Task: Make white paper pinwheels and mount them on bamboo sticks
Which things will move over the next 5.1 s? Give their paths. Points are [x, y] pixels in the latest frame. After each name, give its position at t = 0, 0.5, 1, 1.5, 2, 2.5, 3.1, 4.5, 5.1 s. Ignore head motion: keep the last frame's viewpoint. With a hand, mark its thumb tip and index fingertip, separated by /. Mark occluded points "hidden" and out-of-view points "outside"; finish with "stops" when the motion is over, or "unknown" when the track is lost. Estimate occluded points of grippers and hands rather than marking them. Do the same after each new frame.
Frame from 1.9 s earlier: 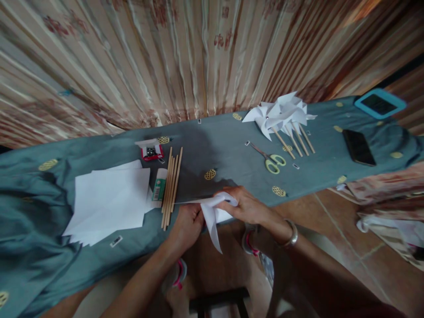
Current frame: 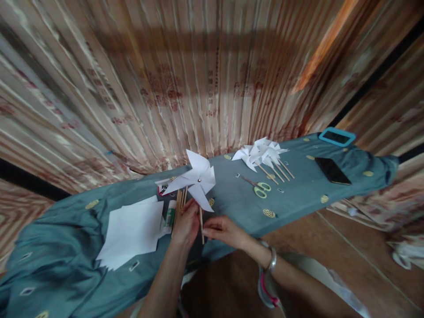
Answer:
white paper pinwheel on a bamboo stick: [199, 180] [206, 169] [201, 170] [221, 182] [216, 177] [221, 179] [222, 178] [215, 175] [218, 177]
left hand: [201, 200]/[199, 200] [210, 204]/[206, 200] [208, 207]/[204, 203] [219, 221]/[215, 216] [215, 216]/[211, 211] [220, 217]/[216, 212] stops
right hand: [200, 233]/[202, 238] [204, 224]/[208, 232] [219, 210]/[216, 225] [247, 185]/[244, 165] [234, 193]/[231, 178] [249, 180]/[243, 172] [251, 178]/[244, 173] [228, 208]/[221, 207] [242, 193]/[233, 188]

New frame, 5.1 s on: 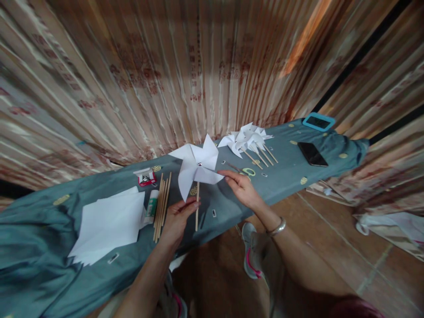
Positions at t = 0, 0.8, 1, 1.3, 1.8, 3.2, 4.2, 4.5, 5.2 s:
white paper pinwheel on a bamboo stick: [199, 164] [204, 167] [199, 165] [198, 164] [199, 164] [201, 166] [199, 162] [193, 156] [224, 134]
left hand: [201, 202]/[197, 198] [204, 204]/[200, 200] [200, 202]/[196, 198] [199, 202]/[195, 198] [200, 203]/[196, 198] [200, 204]/[197, 200] [200, 200]/[198, 196] [204, 193]/[201, 190] [208, 193]/[205, 187]
right hand: [225, 179]/[216, 174] [232, 175]/[223, 165] [227, 182]/[217, 178] [218, 199]/[207, 201] [222, 192]/[210, 185] [240, 176]/[230, 173] [212, 209]/[205, 209] [200, 211]/[204, 214] [235, 175]/[236, 180]

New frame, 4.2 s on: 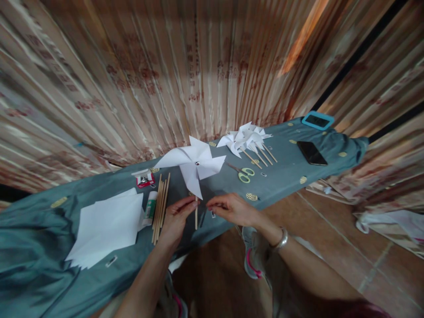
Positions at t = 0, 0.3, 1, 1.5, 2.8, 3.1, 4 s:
white paper pinwheel on a bamboo stick: [197, 163] [191, 157] [222, 134] [229, 139] [229, 145] stops
left hand: [199, 202]/[196, 198] [203, 195]/[200, 191] [206, 194]/[203, 188] [205, 196]/[202, 190] [195, 206]/[194, 198] [176, 209]/[178, 203] [132, 247]/[132, 233]
right hand: [211, 210]/[203, 210] [198, 213]/[203, 215] [234, 175]/[235, 180] [248, 166]/[247, 168] [233, 175]/[234, 176] [195, 200]/[193, 202] [190, 207]/[185, 204]

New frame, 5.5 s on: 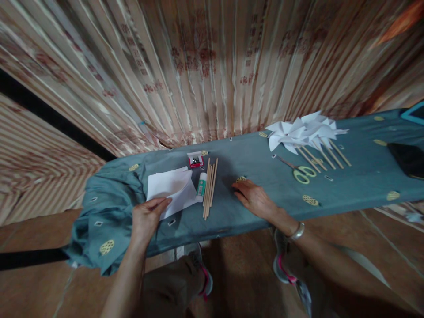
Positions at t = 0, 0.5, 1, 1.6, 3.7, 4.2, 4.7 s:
white paper sheet: [174, 190] [174, 188] [174, 190] [219, 189] [256, 178] [256, 181] [256, 184]
left hand: [172, 200]/[169, 199] [168, 199]/[167, 205] [168, 199]/[165, 199] [184, 185]/[181, 187] [241, 195]/[244, 195] [246, 196]/[244, 192] [244, 192]/[245, 185]

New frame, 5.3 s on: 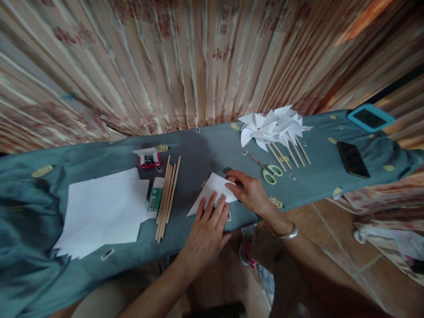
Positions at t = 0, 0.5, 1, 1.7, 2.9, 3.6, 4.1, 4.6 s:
left hand: [231, 232]/[228, 206] [228, 232]/[227, 206] [228, 232]/[226, 204] [228, 230]/[227, 204] [217, 232]/[213, 211] [207, 238]/[207, 216] [211, 233]/[208, 212] [212, 227]/[208, 211]
right hand: [227, 184]/[225, 175] [228, 184]/[224, 174] [228, 185]/[223, 175] [227, 199]/[224, 183] [235, 213]/[225, 205] [232, 213]/[227, 209] [240, 213]/[232, 203] [245, 194]/[242, 183]

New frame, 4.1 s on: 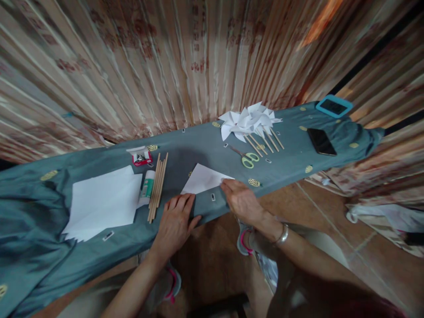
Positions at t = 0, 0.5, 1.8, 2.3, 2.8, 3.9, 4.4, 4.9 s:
left hand: [199, 214]/[195, 196] [199, 208]/[194, 195] [198, 205]/[203, 196] [195, 207]/[199, 193] [202, 205]/[202, 186] [204, 198]/[200, 182] [195, 189]/[199, 182] [196, 191]/[201, 183]
right hand: [223, 195]/[216, 188] [226, 178]/[223, 170] [217, 196]/[210, 195] [210, 180]/[206, 179] [209, 179]/[204, 176] [209, 178]/[204, 176] [208, 182]/[202, 178] [210, 195]/[198, 191]

